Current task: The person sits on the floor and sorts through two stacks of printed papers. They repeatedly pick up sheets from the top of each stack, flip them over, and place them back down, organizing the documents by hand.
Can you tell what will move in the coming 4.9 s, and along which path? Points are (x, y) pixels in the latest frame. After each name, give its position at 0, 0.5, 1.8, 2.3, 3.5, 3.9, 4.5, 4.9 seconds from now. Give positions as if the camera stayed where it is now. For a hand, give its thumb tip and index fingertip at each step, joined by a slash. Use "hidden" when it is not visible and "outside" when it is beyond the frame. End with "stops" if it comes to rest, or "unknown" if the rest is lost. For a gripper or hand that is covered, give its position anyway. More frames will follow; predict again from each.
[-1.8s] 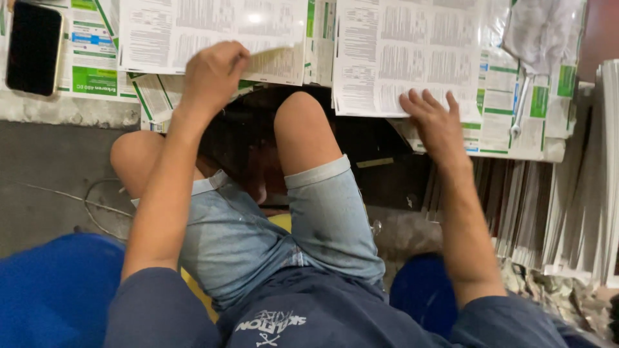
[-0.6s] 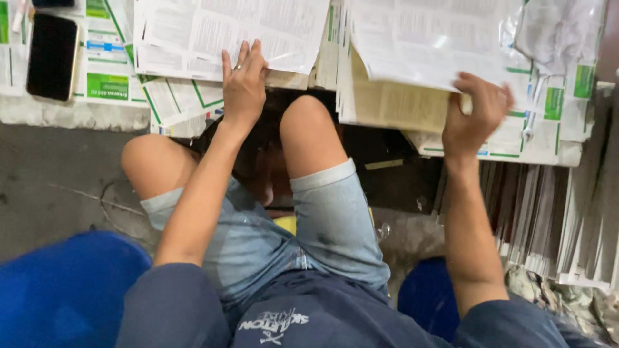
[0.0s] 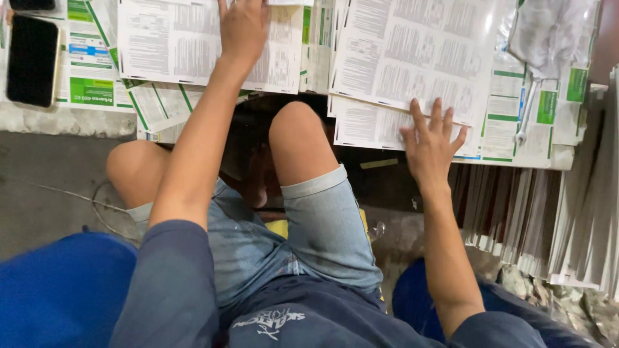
printed paper sheet: (198, 43) (198, 43) (210, 33) (150, 10) outside hidden hidden hidden
printed paper sheet: (387, 126) (387, 126) (387, 126) (451, 63) (426, 40) (420, 27) outside hidden
printed paper sheet: hidden hidden hidden (204, 25) (204, 25) (204, 25) (210, 45) (214, 43)
right hand: (403, 129)/(414, 102) (390, 126)/(417, 92) (391, 155)/(393, 123) (457, 110)/(448, 102) (384, 138)/(407, 104) (393, 101)/(414, 65) (399, 33)/outside (384, 139)/(404, 97)

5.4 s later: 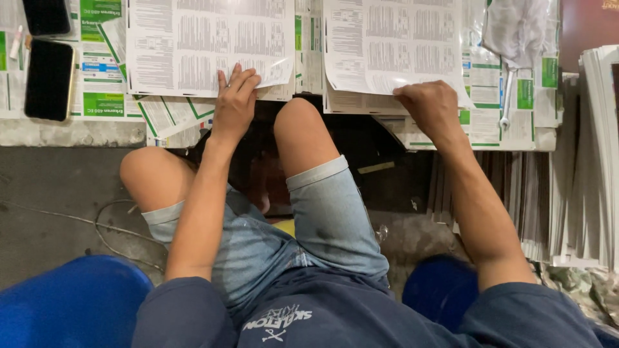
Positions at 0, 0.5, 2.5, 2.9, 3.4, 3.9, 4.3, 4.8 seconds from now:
printed paper sheet: (395, 46) (392, 43) outside hidden hidden hidden hidden hidden
printed paper sheet: hidden hidden (218, 39) (218, 39) (208, 39) (198, 41) (211, 43) (222, 6)
printed paper sheet: hidden hidden (371, 27) (371, 27) (371, 27) (380, 53) (386, 48) (385, 18)
left hand: (252, 89)/(258, 77) (251, 87)/(257, 79) (277, 36)/(269, 21) (249, 97)/(249, 73) (241, 80)/(240, 75) (221, 63)/(224, 52) (247, 74)/(250, 55) (247, 19)/(253, 4)
right hand: (397, 96)/(397, 92) (404, 86)/(406, 81) (387, 94)/(407, 63) (380, 37)/(397, 5) (374, 72)/(392, 25) (425, 86)/(413, 77) (393, 105)/(397, 78) (380, 114)/(396, 84)

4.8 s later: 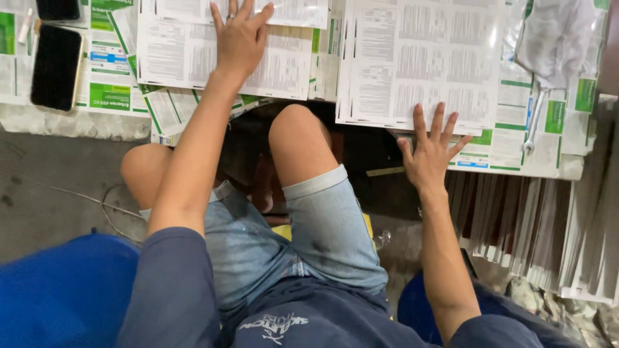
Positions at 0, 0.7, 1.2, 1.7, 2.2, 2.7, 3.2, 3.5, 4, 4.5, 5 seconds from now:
printed paper sheet: (424, 63) (417, 25) outside hidden hidden hidden hidden hidden hidden hidden hidden
printed paper sheet: (208, 58) (208, 58) (208, 58) (220, 50) (206, 56) (224, 18) outside outside outside outside hidden
printed paper sheet: hidden (378, 66) (378, 66) (378, 66) (440, 85) (433, 54) (442, 43) (449, 23) (451, 10) (451, 8) (445, 43)
left hand: (263, 23)/(271, 7) (262, 49)/(259, 29) (257, 91)/(258, 72) (255, 76)/(257, 69) (241, 64)/(235, 65) (257, 73)/(266, 60) (264, 27)/(271, 17) (268, 7)/outside outside (292, 15)/outside (266, 87)/(270, 69)
right hand: (398, 138)/(419, 108) (398, 89)/(418, 56) (404, 16)/outside (391, 129)/(403, 82) (464, 94)/(460, 97) (394, 134)/(411, 102) (389, 132)/(409, 101) (387, 134)/(410, 102) (383, 134)/(408, 102) (381, 133)/(410, 97) (383, 135)/(414, 99)

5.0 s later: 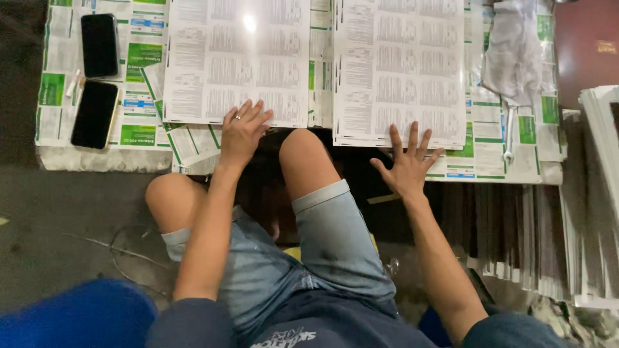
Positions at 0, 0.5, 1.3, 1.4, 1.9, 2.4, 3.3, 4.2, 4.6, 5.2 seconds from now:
printed paper sheet: (402, 70) (405, 47) (402, 16) (401, 16) hidden hidden hidden hidden hidden hidden
printed paper sheet: hidden (383, 70) (383, 70) (383, 70) (383, 70) (412, 72) (399, 75) (380, 32) (372, 27) (372, 28)
left hand: (266, 126)/(270, 112) (258, 123)/(267, 110) (263, 113)/(262, 112) (264, 111)/(263, 111) (262, 109)/(262, 93) (249, 108)/(251, 87) (261, 68)/(266, 55) (265, 136)/(267, 116) (262, 126)/(264, 112) (257, 113)/(256, 108)
right hand: (372, 161)/(394, 128) (382, 127)/(398, 94) (380, 72)/(399, 41) (380, 70)/(399, 39) (383, 140)/(393, 100) (412, 114)/(415, 115) (392, 147)/(387, 136) (373, 93)/(388, 66) stops

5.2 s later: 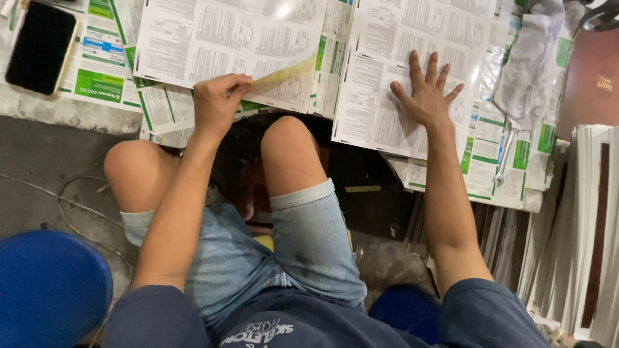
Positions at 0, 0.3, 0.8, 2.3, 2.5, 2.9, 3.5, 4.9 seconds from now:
printed paper sheet: (426, 34) (428, 17) hidden hidden hidden hidden hidden hidden
printed paper sheet: (228, 41) (232, 36) (234, 32) outside hidden hidden hidden hidden
printed paper sheet: (397, 108) (397, 108) (397, 108) (443, 73) (445, 72) (452, 60) (437, 24) hidden
left hand: (250, 85)/(250, 79) (255, 88)/(252, 81) (255, 78)/(258, 71) (280, 9)/outside outside (281, 88)/(281, 55) (264, 80)/(267, 74) (267, 77)/(264, 75)
right hand: (390, 84)/(414, 52) (394, 67)/(419, 34) (382, 152)/(397, 103) (375, 171)/(392, 141) (373, 172)/(393, 140) (380, 138)/(402, 105) (388, 96)/(410, 64) (408, 153)/(410, 121)

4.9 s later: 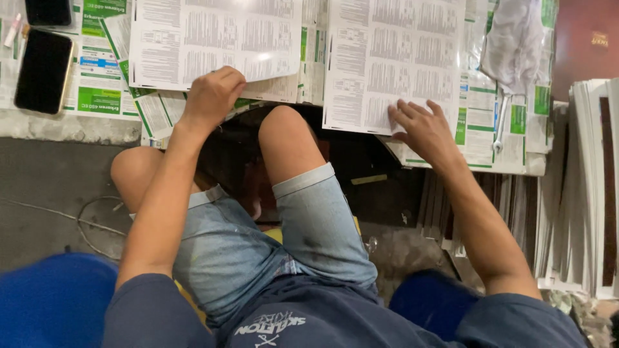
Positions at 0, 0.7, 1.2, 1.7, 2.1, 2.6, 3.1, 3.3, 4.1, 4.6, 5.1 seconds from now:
printed paper sheet: (217, 43) (222, 35) (228, 12) hidden hidden hidden hidden hidden hidden hidden hidden
printed paper sheet: (392, 66) (414, 63) (437, 39) (417, 56) (397, 118) (384, 135) (367, 137) (367, 141) (413, 108) (409, 54) (390, 5)
printed paper sheet: hidden hidden (204, 70) (204, 70) (204, 70) (204, 70) (204, 70) (204, 78) (202, 61) (206, 52) (206, 47)
left hand: (244, 86)/(241, 84) (252, 59)/(258, 43) (249, 26)/(260, 23) unknown
right hand: (393, 139)/(390, 108) (402, 130)/(395, 121) (402, 125)/(411, 126) (396, 121)/(402, 119) (397, 114)/(397, 116) (402, 116)/(398, 123) (387, 135)/(392, 132) (385, 140)/(386, 137) (401, 124)/(394, 113) (370, 94)/(379, 66) (360, 39)/(374, 9)

